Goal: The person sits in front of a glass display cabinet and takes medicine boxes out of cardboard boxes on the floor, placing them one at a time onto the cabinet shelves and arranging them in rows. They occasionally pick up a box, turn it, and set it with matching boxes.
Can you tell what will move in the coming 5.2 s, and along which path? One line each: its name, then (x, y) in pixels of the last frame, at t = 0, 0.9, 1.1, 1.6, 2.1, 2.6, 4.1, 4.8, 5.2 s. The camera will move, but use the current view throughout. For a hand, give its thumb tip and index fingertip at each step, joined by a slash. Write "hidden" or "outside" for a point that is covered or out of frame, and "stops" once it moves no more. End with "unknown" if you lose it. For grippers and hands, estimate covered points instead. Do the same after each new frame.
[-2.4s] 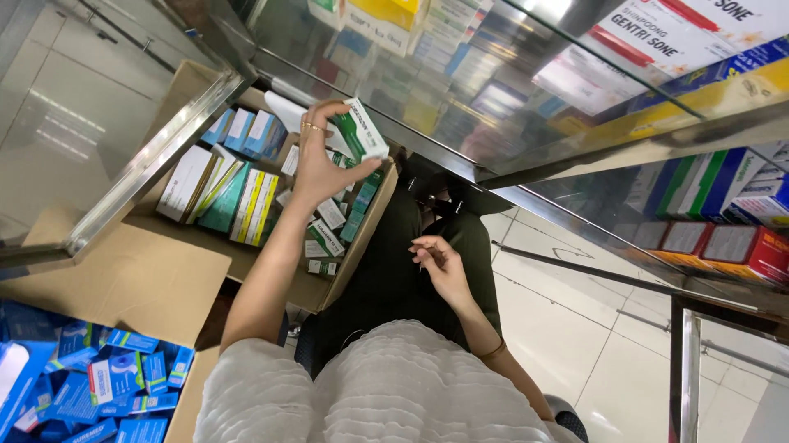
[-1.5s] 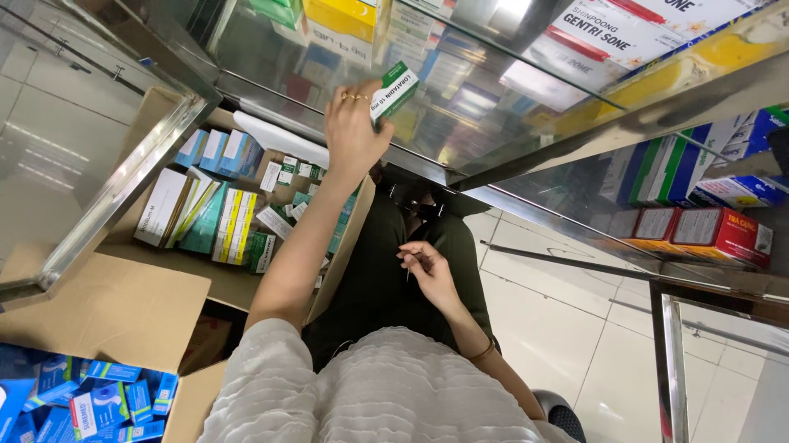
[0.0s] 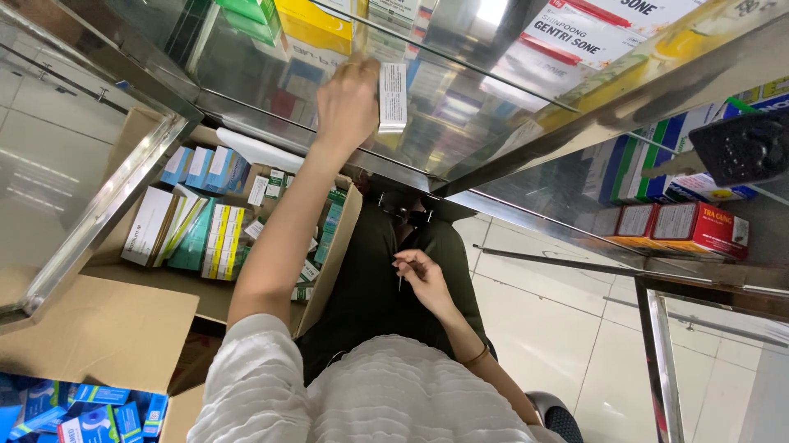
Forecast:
green and white Loratadin box: (391, 97) hidden hidden hidden hidden hidden (384, 37) stops
green and white Loratadin box: hidden hidden hidden (322, 190) (330, 187) (330, 202) (410, 22) hidden hidden
left hand: (369, 92)/(369, 73) (405, 60)/(397, 23) (401, 65)/(388, 28) (293, 179)/(287, 176) (332, 190)/(312, 177) (323, 216)/(307, 199) (289, 214)/(275, 197) (267, 223)/(262, 201) (239, 212)/(249, 205)
right hand: (401, 265)/(396, 258) (406, 264)/(401, 256) (406, 264)/(401, 256) (397, 266)/(392, 259) (394, 266)/(389, 259) (388, 266)/(383, 258) (411, 38)/(444, 15) (381, 111)/(411, 81) (360, 156)/(368, 132)

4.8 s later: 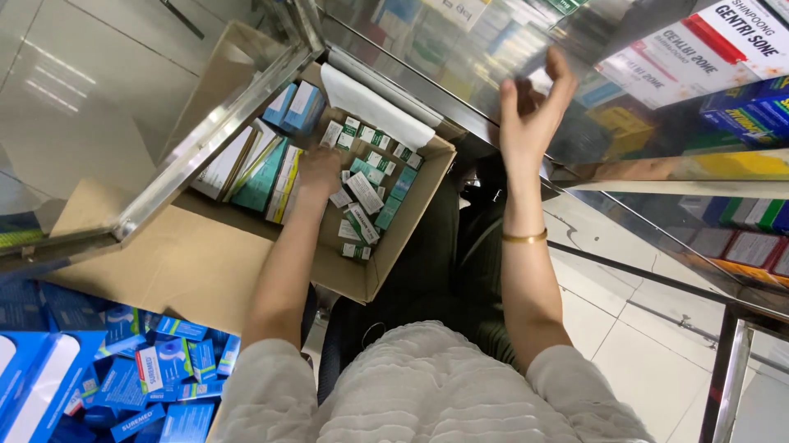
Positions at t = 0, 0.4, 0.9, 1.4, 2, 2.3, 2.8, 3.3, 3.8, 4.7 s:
green and white Loratadin box: hidden (330, 168) (397, 145) (520, 20) outside outside hidden hidden hidden outside
green and white Loratadin box: hidden hidden hidden hidden hidden hidden hidden (361, 170) (387, 167) outside
left hand: (332, 178)/(330, 154) (312, 163)/(322, 158) (355, 146)/(376, 135) (359, 133)/(378, 130) (360, 158)/(363, 150) (353, 156)/(353, 150) (366, 177)/(348, 157) (360, 160)/(346, 143) (359, 177)/(365, 130) (381, 159)/(377, 123)
right hand: (506, 80)/(552, 49) (476, 128)/(494, 103) (423, 159)/(435, 125) (517, 54)/(530, 32) outside outside (493, 69)/(516, 44) (482, 113)/(494, 95) (407, 178)/(403, 150) outside

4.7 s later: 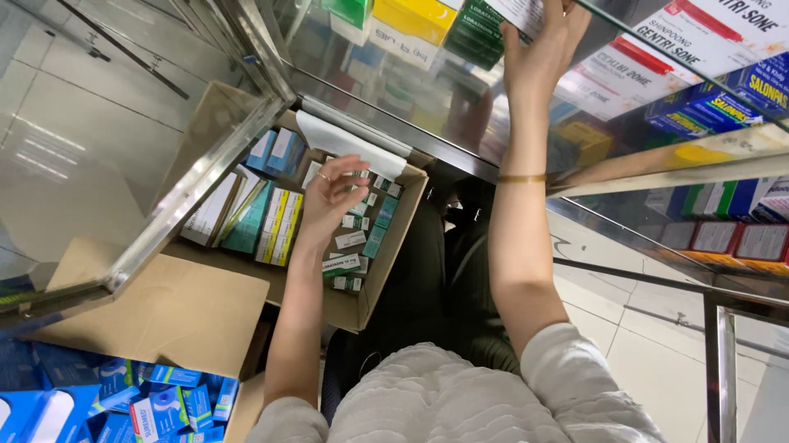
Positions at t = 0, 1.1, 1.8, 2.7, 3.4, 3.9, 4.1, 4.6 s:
stack of white Motilium-M boxes: (222, 206) (222, 206) (222, 206) (222, 206) (222, 206) (222, 206) (222, 206) (203, 212)
left hand: (365, 192)/(358, 159) (333, 189)/(325, 174) (316, 203)/(295, 192) (343, 200)/(328, 180) (330, 224)/(317, 209) (344, 236)/(343, 230) (348, 220)/(342, 207) (245, 196)/(191, 174)
right hand: (500, 28)/outside (509, 40)/(575, 21) (433, 230)/(437, 214) (602, 175)/(594, 172) (560, 129)/(557, 125) (559, 131)/(559, 126) stops

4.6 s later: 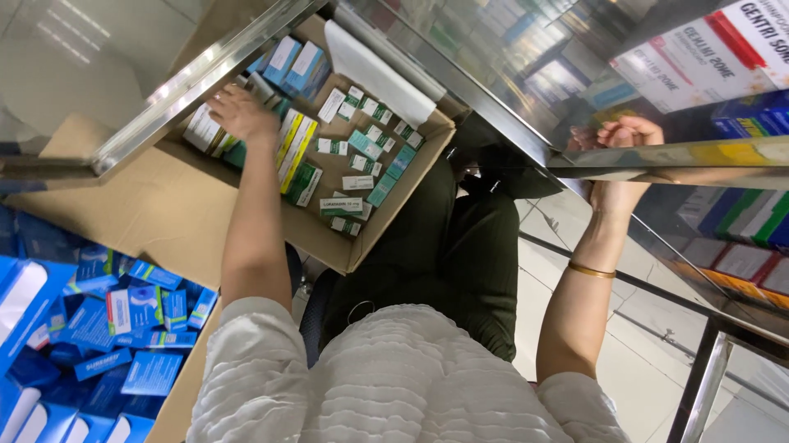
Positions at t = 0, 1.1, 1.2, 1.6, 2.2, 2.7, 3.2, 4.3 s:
stack of white Motilium-M boxes: (222, 123) (445, 125) (502, 102) (577, 71) (602, 66) outside outside outside
left hand: (271, 119)/(220, 81) (439, 145)/(460, 84) (482, 115)/(523, 59) (546, 88)/(609, 54) (515, 93)/(537, 9) (517, 86)/(519, 31) (517, 83)/(518, 55) (518, 81)/(517, 61)
right hand: (626, 127)/(629, 122) (637, 123)/(642, 117) (638, 121)/(651, 111) (595, 118)/(657, 61) (560, 124)/(606, 48) (606, 56)/outside (642, 2)/outside outside

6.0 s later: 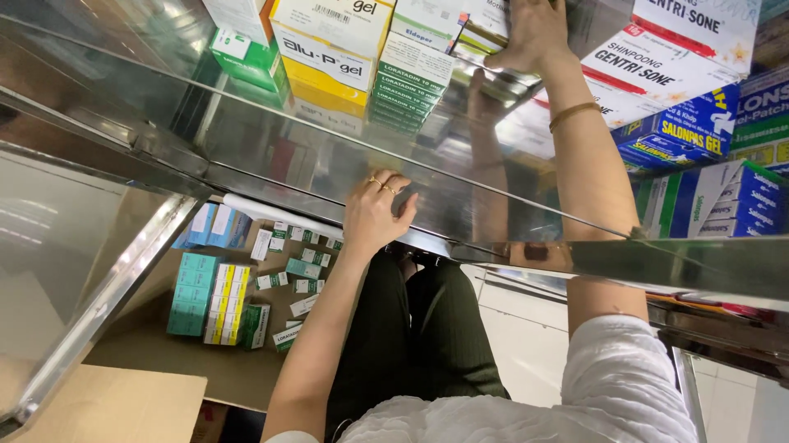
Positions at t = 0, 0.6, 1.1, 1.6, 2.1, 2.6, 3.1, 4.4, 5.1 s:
stack of white Motilium-M boxes: hidden (492, 19) (493, 23) (507, 46) stops
pair of light blue and white boxes: (216, 225) (216, 225) (216, 225) (216, 225) (216, 225) (218, 221) (249, 263) (229, 163) (229, 163)
single light blue and white box: (185, 231) (185, 231) (185, 231) (185, 231) (185, 231) (185, 231) (185, 231) (185, 231) (247, 222)
left hand: (412, 194)/(404, 184) (412, 192)/(403, 183) (409, 192)/(401, 184) (405, 192)/(399, 185) (219, 253)/(176, 251) (243, 234)/(185, 220) (267, 274)/(218, 252) (245, 242)/(233, 232) (242, 251)/(232, 250)

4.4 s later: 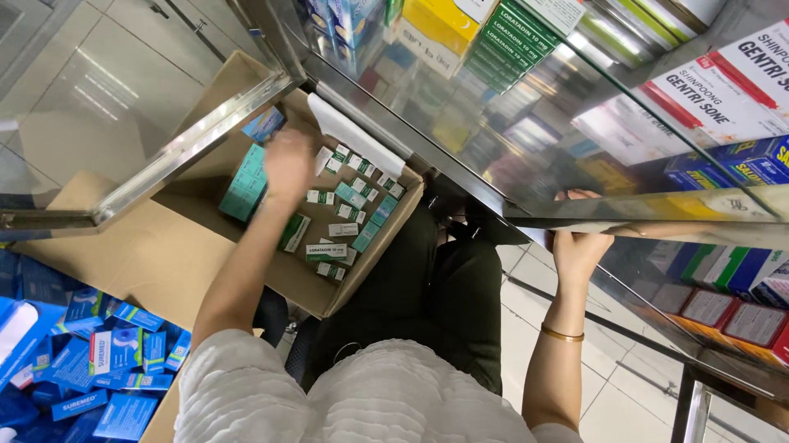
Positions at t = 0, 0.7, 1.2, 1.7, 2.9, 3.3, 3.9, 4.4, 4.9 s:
single light blue and white box: (263, 124) (320, 137) hidden hidden hidden hidden hidden hidden hidden
left hand: (310, 158)/(303, 145) (307, 161)/(299, 157) outside outside unknown

